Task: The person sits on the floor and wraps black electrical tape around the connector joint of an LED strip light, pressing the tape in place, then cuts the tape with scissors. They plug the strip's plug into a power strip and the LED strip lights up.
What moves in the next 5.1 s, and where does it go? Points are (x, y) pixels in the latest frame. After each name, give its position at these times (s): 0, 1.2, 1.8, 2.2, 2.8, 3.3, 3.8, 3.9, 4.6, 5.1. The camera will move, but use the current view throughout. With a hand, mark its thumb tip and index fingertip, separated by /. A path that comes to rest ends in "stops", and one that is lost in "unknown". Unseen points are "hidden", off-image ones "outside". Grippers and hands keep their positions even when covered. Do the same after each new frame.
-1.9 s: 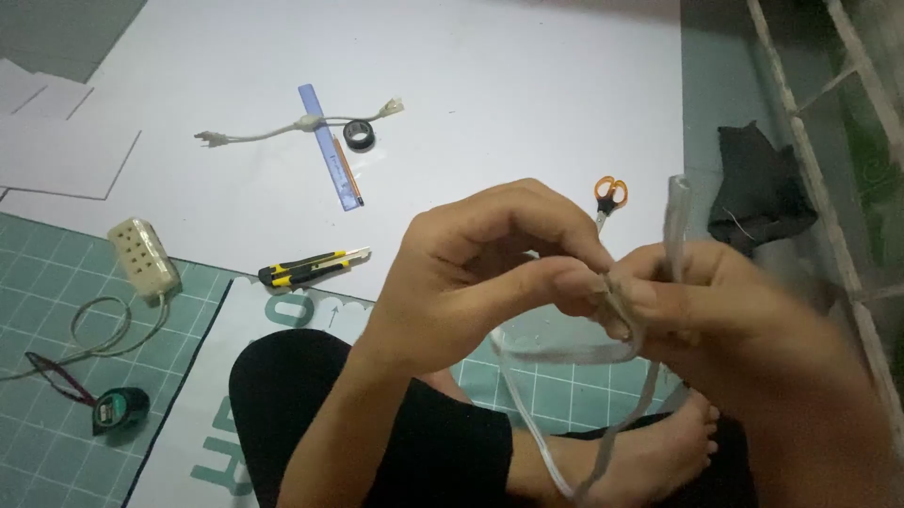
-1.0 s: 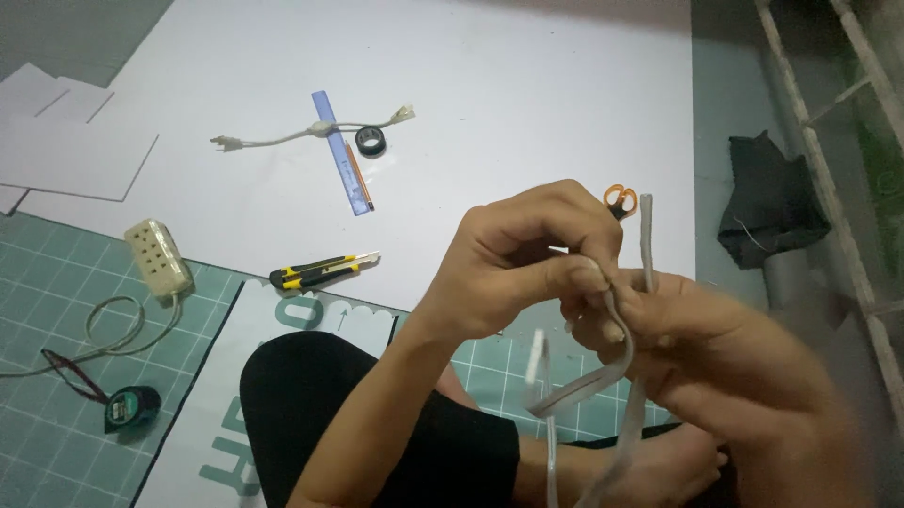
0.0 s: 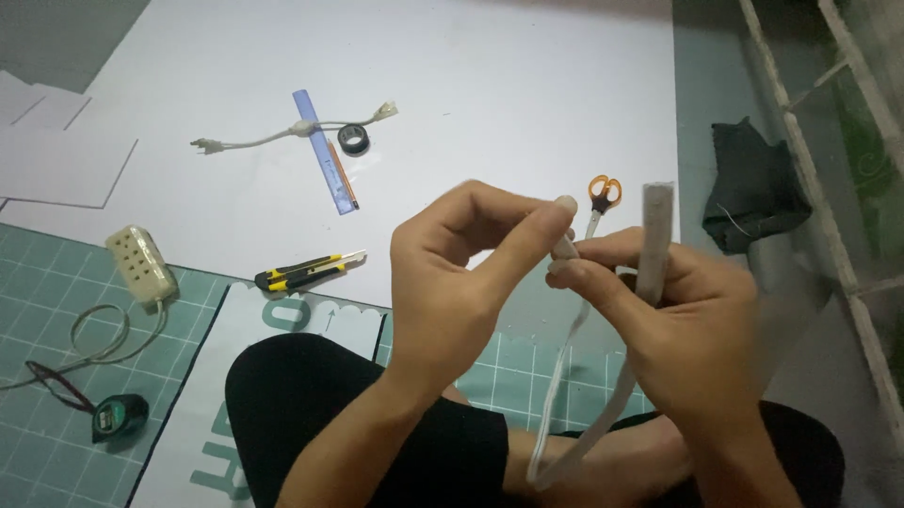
white LED strip light: (538, 481) (552, 465) (657, 460) (668, 467) (660, 415) (606, 384) (636, 413) (635, 413) (593, 395) (484, 388)
left hand: (558, 227)/(554, 231) (590, 276)/(584, 259) (491, 224)/(467, 213) (484, 188)/(466, 170) (423, 137)/(409, 128) (564, 316)/(534, 319) (493, 306)/(477, 290) (500, 295)/(502, 306) (464, 279)/(480, 272) (440, 321)/(459, 307)
right hand: (567, 275)/(575, 257) (588, 291)/(579, 257) (620, 316)/(620, 265) (616, 291)/(583, 270) (595, 336)/(584, 311) (703, 284)/(672, 266) (742, 320)/(728, 297) (739, 315)/(717, 295) (597, 290)/(612, 270) (437, 255)/(429, 256)

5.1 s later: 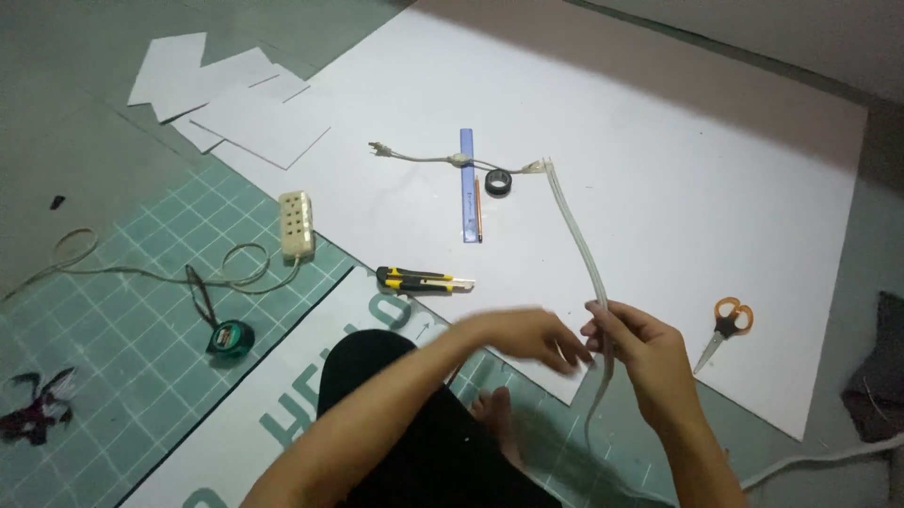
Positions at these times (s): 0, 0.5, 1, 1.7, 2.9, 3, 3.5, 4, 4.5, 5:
white LED strip light: (596, 459) (569, 462) outside outside outside (570, 507) outside outside outside outside
black electrical tape roll: (497, 182) (507, 188) (501, 141) (439, 229) (702, 373) (743, 417) (790, 463) (801, 451) (820, 466) (843, 467)
left hand: (565, 374)/(584, 368) (515, 222)/(515, 183) (511, 155)/(509, 134) (444, 251)/(431, 224) (747, 384)/(744, 359) (784, 440)/(784, 415) outside/(797, 462) (830, 505)/(803, 395) outside/(838, 391) outside/(844, 404)
right hand: (599, 314)/(586, 311) (608, 375)/(599, 368) (602, 374)/(598, 359) (500, 349)/(487, 331) (716, 452)/(707, 410) (840, 435)/(783, 376) (785, 505)/(767, 456) (776, 501)/(782, 477) (782, 505)/(785, 495) outside/(785, 478)

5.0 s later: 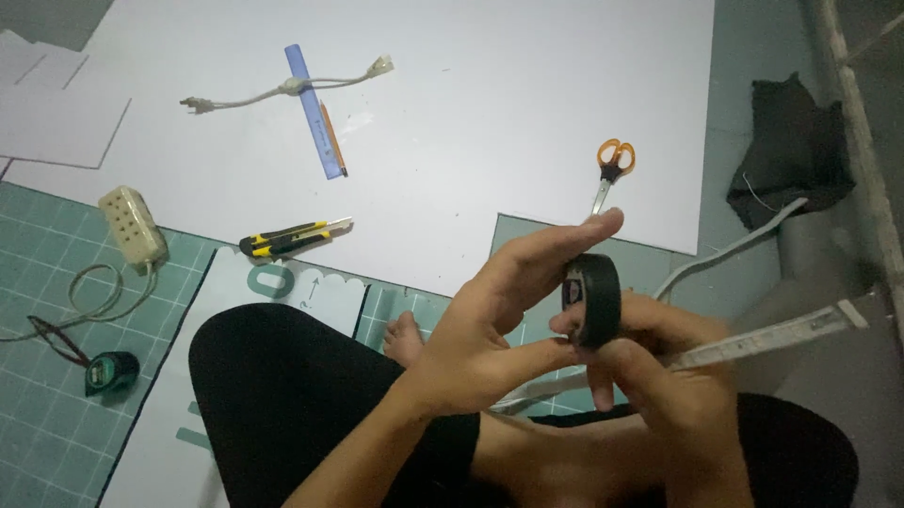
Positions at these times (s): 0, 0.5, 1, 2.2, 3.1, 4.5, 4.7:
white LED strip light: (506, 405) (502, 407) (494, 407) (498, 408) (530, 400) (541, 393) (543, 391)
black electrical tape roll: (592, 301) (581, 303) (581, 312) (599, 303) (612, 301) (614, 293) (616, 294)
left hand: (585, 359)/(590, 233) (587, 366)/(599, 240) (557, 368)/(572, 233) (574, 347)/(596, 247) (598, 355)/(609, 245) (595, 338)/(606, 245) (601, 337)/(605, 245)
right hand: (605, 343)/(576, 325) (579, 351)/(567, 344) (578, 363)/(574, 351) (594, 360)/(585, 330) (628, 342)/(590, 319) (638, 327)/(593, 324) (637, 320)/(590, 310)

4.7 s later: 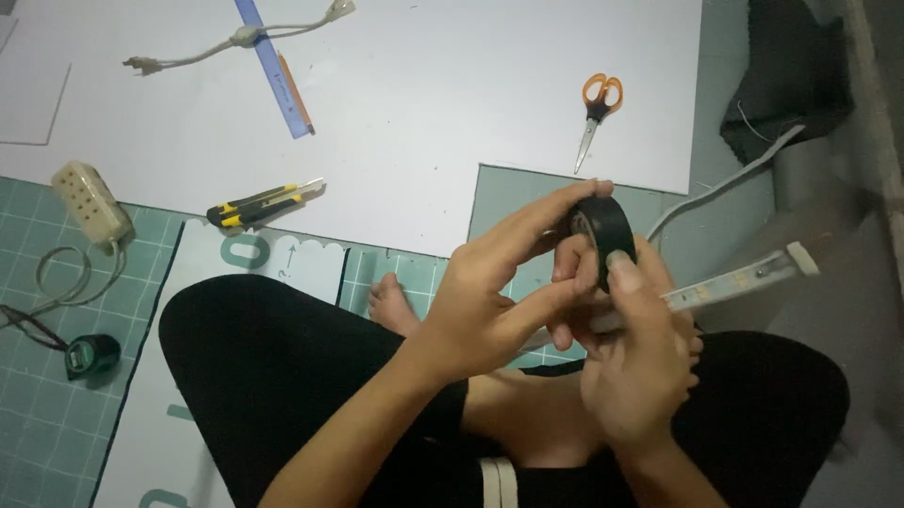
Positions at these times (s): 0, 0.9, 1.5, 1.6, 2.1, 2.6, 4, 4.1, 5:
white LED strip light: (534, 343) (549, 343) (493, 365) (483, 365) (475, 364) (482, 363) (658, 228) (663, 223) (512, 354)
black electrical tape roll: (603, 241) (609, 249) (608, 231) (610, 233) (584, 250) (581, 258) (614, 306) (614, 300) (606, 321)
left hand: (587, 291)/(591, 186) (579, 295)/(609, 196) (560, 278)/(556, 160) (543, 271)/(535, 178) (535, 258)/(537, 236) (538, 274)/(545, 268) (574, 337)/(584, 304) (575, 329)/(560, 319) (577, 332)/(570, 316)
right hand: (627, 269)/(576, 261) (644, 274)/(577, 283) (608, 255)/(562, 211) (594, 271)/(557, 238) (564, 298)/(563, 315) (563, 295)/(556, 311) (664, 269)/(617, 304) (653, 261)/(616, 292) (631, 264)/(600, 307)

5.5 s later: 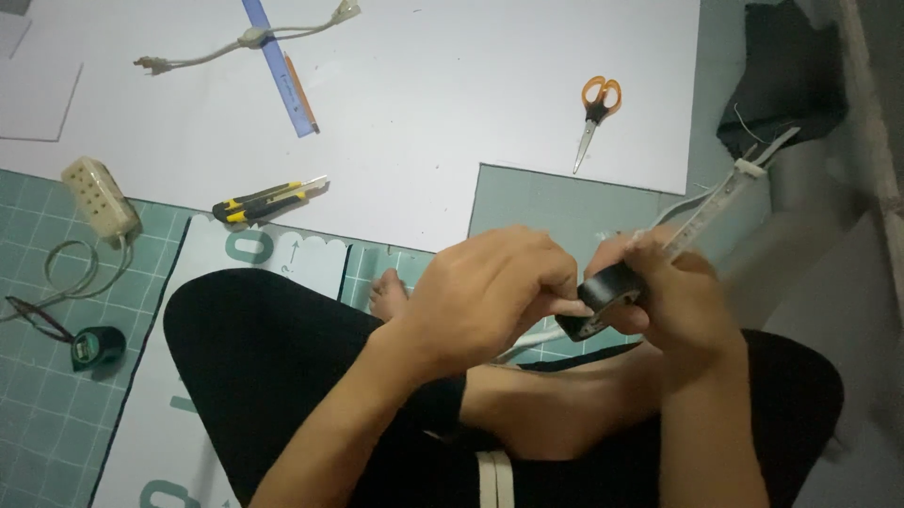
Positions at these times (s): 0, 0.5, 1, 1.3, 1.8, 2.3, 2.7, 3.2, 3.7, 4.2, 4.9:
white LED strip light: (511, 349) (488, 354) (534, 348) (525, 348) (517, 349) (522, 345) (495, 354) (532, 351) (494, 354) (538, 350) (473, 360)
black electrical tape roll: (600, 299) (603, 297) (597, 322) (611, 320) (601, 324) (610, 306) (610, 304) (596, 293) (599, 294) (587, 288) (600, 281)
left hand: (583, 300)/(560, 286) (577, 314)/(589, 295) (574, 341)/(556, 322) (584, 337)/(571, 302) (575, 331)/(558, 308) (584, 322)/(569, 290) (573, 313)/(572, 288) (547, 303)/(558, 321) (563, 303)/(554, 243) (559, 280)/(554, 263) (516, 308)/(488, 237)
right hand: (644, 233)/(593, 279) (647, 219)/(597, 269) (600, 254)/(584, 297) (634, 247)/(603, 300) (609, 256)/(588, 306) (635, 232)/(605, 294) (640, 223)/(600, 287) (617, 208)/(591, 271) (627, 205)/(594, 268) (624, 203)/(586, 262) (627, 200)/(611, 269)

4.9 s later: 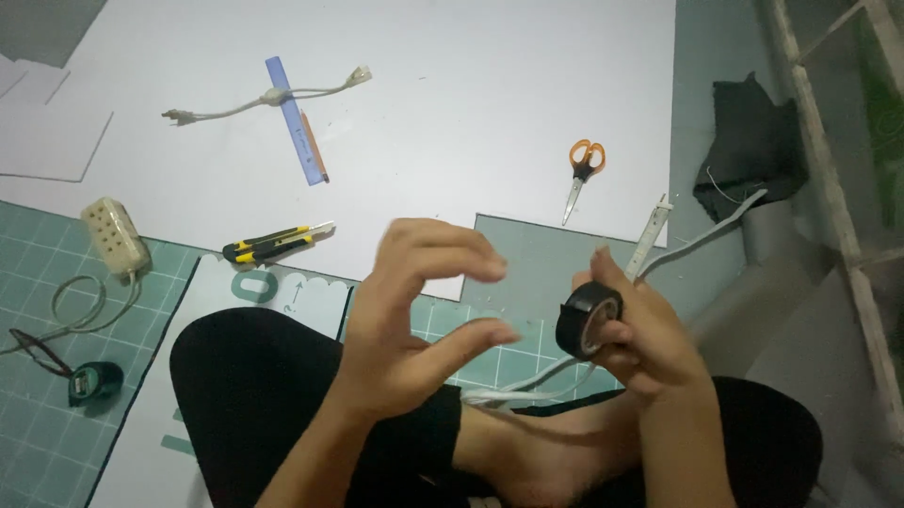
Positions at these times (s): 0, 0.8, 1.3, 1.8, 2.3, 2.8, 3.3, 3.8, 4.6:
white LED strip light: (473, 395) (532, 420) (510, 408) (545, 397) (472, 400) (475, 404) (489, 401) (479, 399) (473, 397)
black electrical tape roll: (589, 320) (581, 333) (590, 331) (598, 310) (483, 276) (489, 294) (477, 295) (472, 297) (472, 301)
left hand: (518, 339)/(495, 277) (579, 361)/(579, 358) (561, 352)/(547, 337) (588, 363)/(581, 315) (473, 299)/(494, 271) (521, 322)/(531, 242) (520, 295)/(542, 240) (517, 291)/(546, 253) (511, 290)/(542, 262)
right hand: (610, 248)/(598, 310) (587, 264)/(566, 316) (613, 258)/(602, 312) (649, 258)/(591, 286) (689, 276)/(645, 284) (572, 276)/(543, 238) (555, 308)/(525, 253) (553, 296)/(521, 282) (553, 287)/(531, 325)

